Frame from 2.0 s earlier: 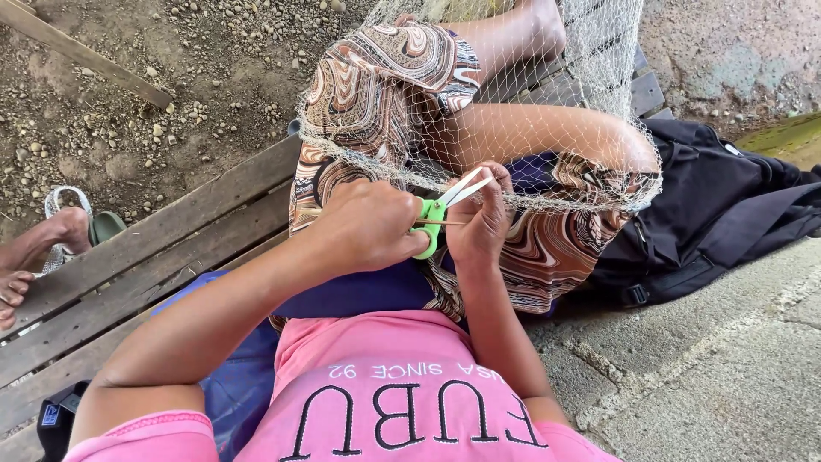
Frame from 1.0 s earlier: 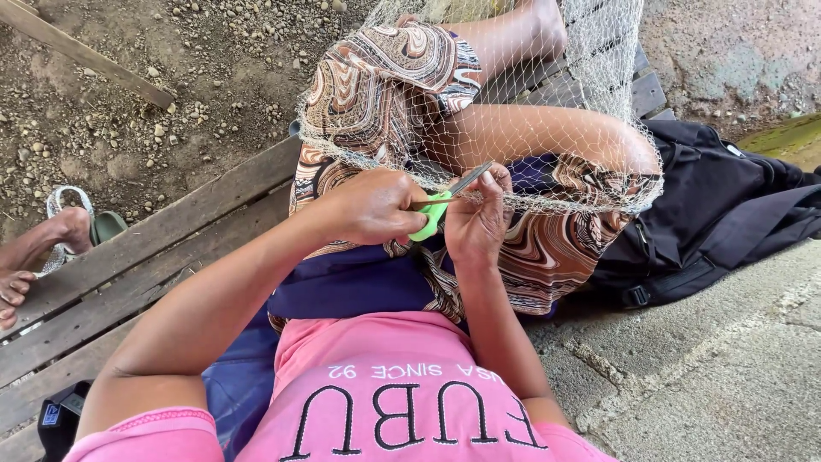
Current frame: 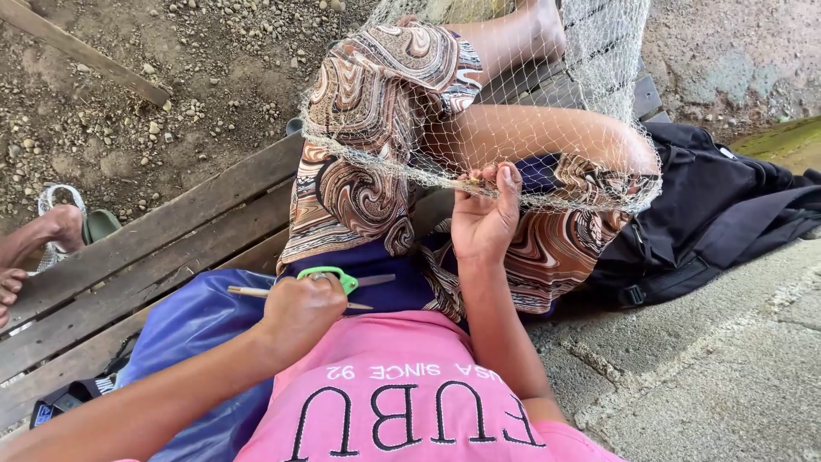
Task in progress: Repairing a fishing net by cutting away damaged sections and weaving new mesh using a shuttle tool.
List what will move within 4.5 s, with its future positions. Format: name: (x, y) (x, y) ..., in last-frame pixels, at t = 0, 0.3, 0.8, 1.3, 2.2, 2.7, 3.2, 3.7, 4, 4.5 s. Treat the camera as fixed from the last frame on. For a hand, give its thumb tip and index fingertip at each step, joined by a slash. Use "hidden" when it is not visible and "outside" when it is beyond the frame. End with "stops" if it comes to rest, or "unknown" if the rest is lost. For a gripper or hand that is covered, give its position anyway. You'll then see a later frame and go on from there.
wooden netting shuttle: (298, 298) (301, 297) (296, 303) (329, 230) (456, 171) (532, 262) (543, 280) (555, 305) (565, 324) (571, 338)
left hand: (318, 288)/(322, 296) (316, 290)/(324, 294) (313, 294)/(321, 295) (376, 232)/(387, 188) (456, 168)/(491, 159) (558, 302)/(569, 299) (570, 312)/(575, 319) (597, 352)/(588, 354) (597, 362)/(597, 368) (608, 380)/(601, 382)
right hand: (507, 169)/(508, 166) (511, 173)/(514, 167) (502, 164)/(498, 157) (495, 161)/(490, 154) (499, 175)/(497, 174) (485, 179)/(489, 175) (482, 171)/(485, 164) (478, 180)/(486, 179) stops

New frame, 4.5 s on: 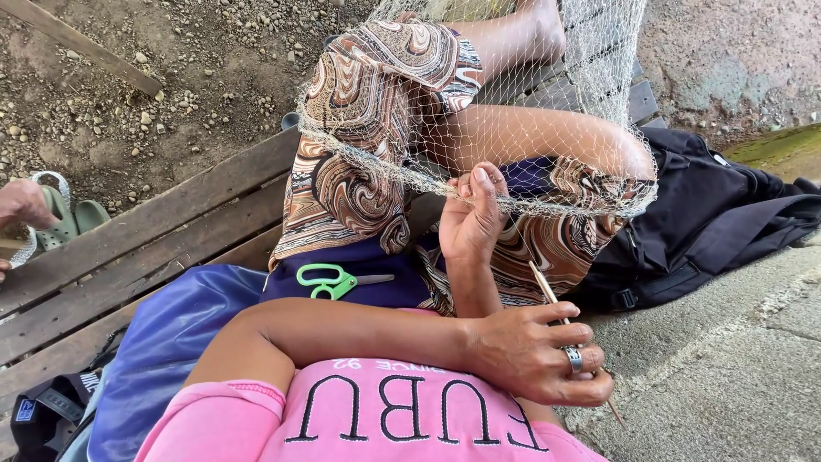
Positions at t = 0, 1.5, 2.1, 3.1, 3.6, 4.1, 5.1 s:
wooden netting shuttle: (568, 334) (412, 160) (451, 155) (473, 169) (492, 203) (466, 104) (399, 22)
left hand: (605, 376)/(597, 378) (427, 168)/(453, 165) (428, 155)/(454, 163) (462, 184)/(499, 165) (482, 206)/(516, 197) (466, 79)/(485, 73) outside

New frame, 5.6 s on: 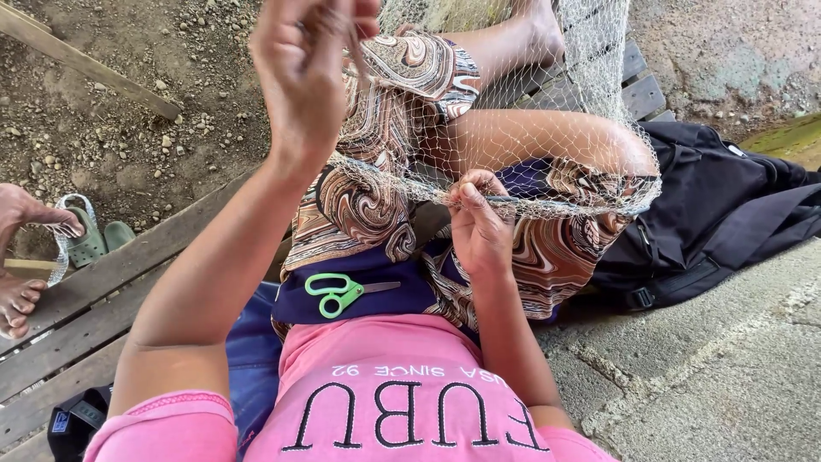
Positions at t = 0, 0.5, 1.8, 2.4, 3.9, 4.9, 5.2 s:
wooden netting shuttle: (349, 38) (415, 99) (368, 286) (410, 204) (483, 101) (412, 142) (426, 161)
left hand: (347, 15)/outside (451, 155)/(443, 156) (405, 289)/(415, 268) (406, 211)/(431, 196) (489, 116)/(510, 113) (447, 129)/(457, 116) (468, 137)/(489, 123)
right hand: (465, 189)/(470, 185) (466, 192)/(471, 186) (452, 204)/(451, 197) (459, 197)/(460, 195) (459, 190)/(468, 185) (457, 193)/(460, 187) (457, 193)/(456, 166)

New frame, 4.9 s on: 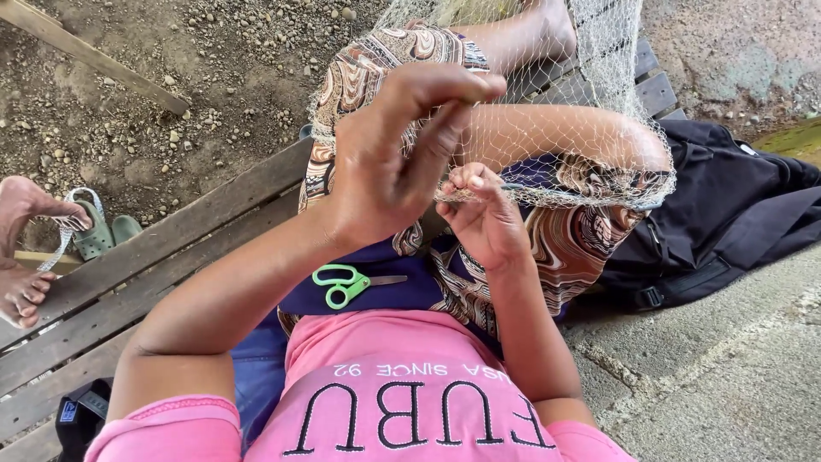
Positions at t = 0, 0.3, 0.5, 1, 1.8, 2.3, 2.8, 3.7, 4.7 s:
wooden netting shuttle: (430, 128) (443, 148) (429, 69) (450, 97) (376, 68) (395, 97) (404, 149) (363, 270) (404, 280)
left hand: (465, 115)/(476, 102) (486, 125)/(508, 111) (421, 16)/(434, 6) (441, 90)/(470, 78) (420, 75)/(453, 72) (442, 142)/(430, 152) (453, 216)/(461, 218) (387, 269)/(407, 247) (447, 289)/(463, 272)
right hand: (468, 186)/(471, 181) (468, 187)/(467, 160) (469, 184)/(474, 181) (469, 184)/(473, 182) (467, 186)/(473, 183) (468, 185)/(473, 181) (468, 186)/(470, 183) (455, 194)/(454, 191) (462, 204)/(470, 183)

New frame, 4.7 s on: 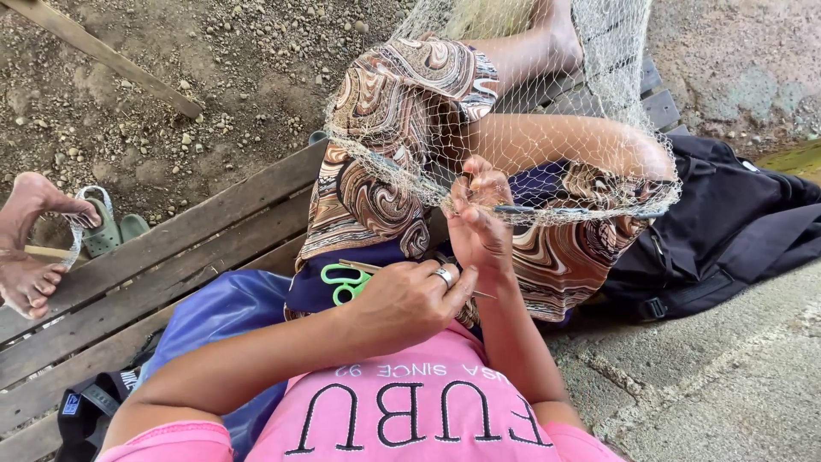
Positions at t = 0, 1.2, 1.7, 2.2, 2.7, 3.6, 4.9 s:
wooden netting shuttle: (413, 280) (435, 133) (439, 338) (381, 318) (387, 325) (442, 81) (527, 329)
left hand: (455, 290)/(471, 274) (483, 203)/(502, 199) (455, 369)/(474, 363) (393, 321)/(409, 320) (398, 320)/(415, 323) (473, 150)/(459, 152) (559, 378)/(577, 382)
right hand: (472, 208)/(480, 188) (487, 200)/(478, 187) (481, 190)/(466, 194) (461, 201)/(463, 198) (460, 191)/(467, 190) (486, 198)/(489, 197) (493, 196)/(495, 180)

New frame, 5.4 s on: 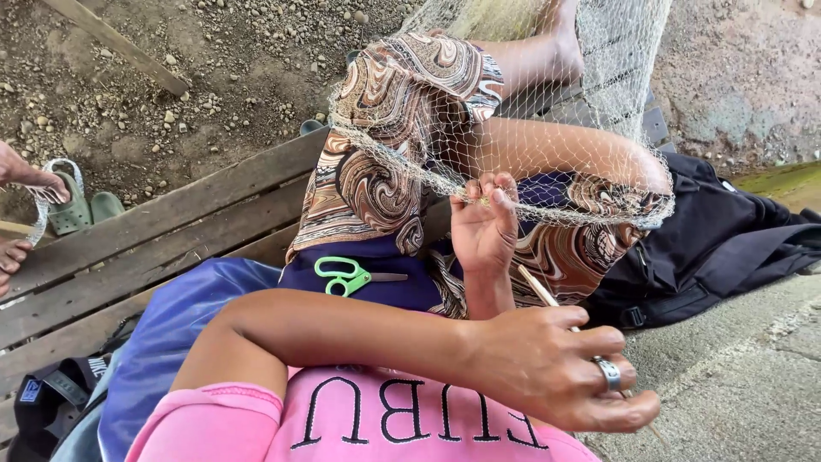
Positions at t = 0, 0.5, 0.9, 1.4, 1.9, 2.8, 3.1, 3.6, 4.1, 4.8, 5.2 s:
wooden netting shuttle: (584, 346) (735, 156) (785, 74) (623, 48) (437, 159) (468, 163) (491, 173) (535, 318) (469, 347) (596, 399) (594, 397)
fishing net: (522, 131) (518, 125) (516, 97) (524, 133) (521, 134) (526, 132) (530, 132) (521, 131) stops
left hand: (642, 399)/(644, 398) (729, 164)/outside (773, 82)/outside (677, 96)/(703, 73) (447, 159)/(455, 161) (474, 178)/(502, 175) (515, 204)/(541, 178) (568, 380)/(565, 364) (476, 358)/(480, 361) (582, 406)/(607, 396) (583, 402)/(604, 393)
right hand: (489, 193)/(502, 185) (492, 183)/(501, 171) (492, 176)/(499, 160) (498, 178)/(501, 166) (503, 183)/(495, 183) (501, 182)/(491, 186) (513, 196)/(496, 180) (496, 192)/(491, 189) (491, 198)/(488, 201) (492, 195)/(493, 191) (489, 193)/(499, 190)

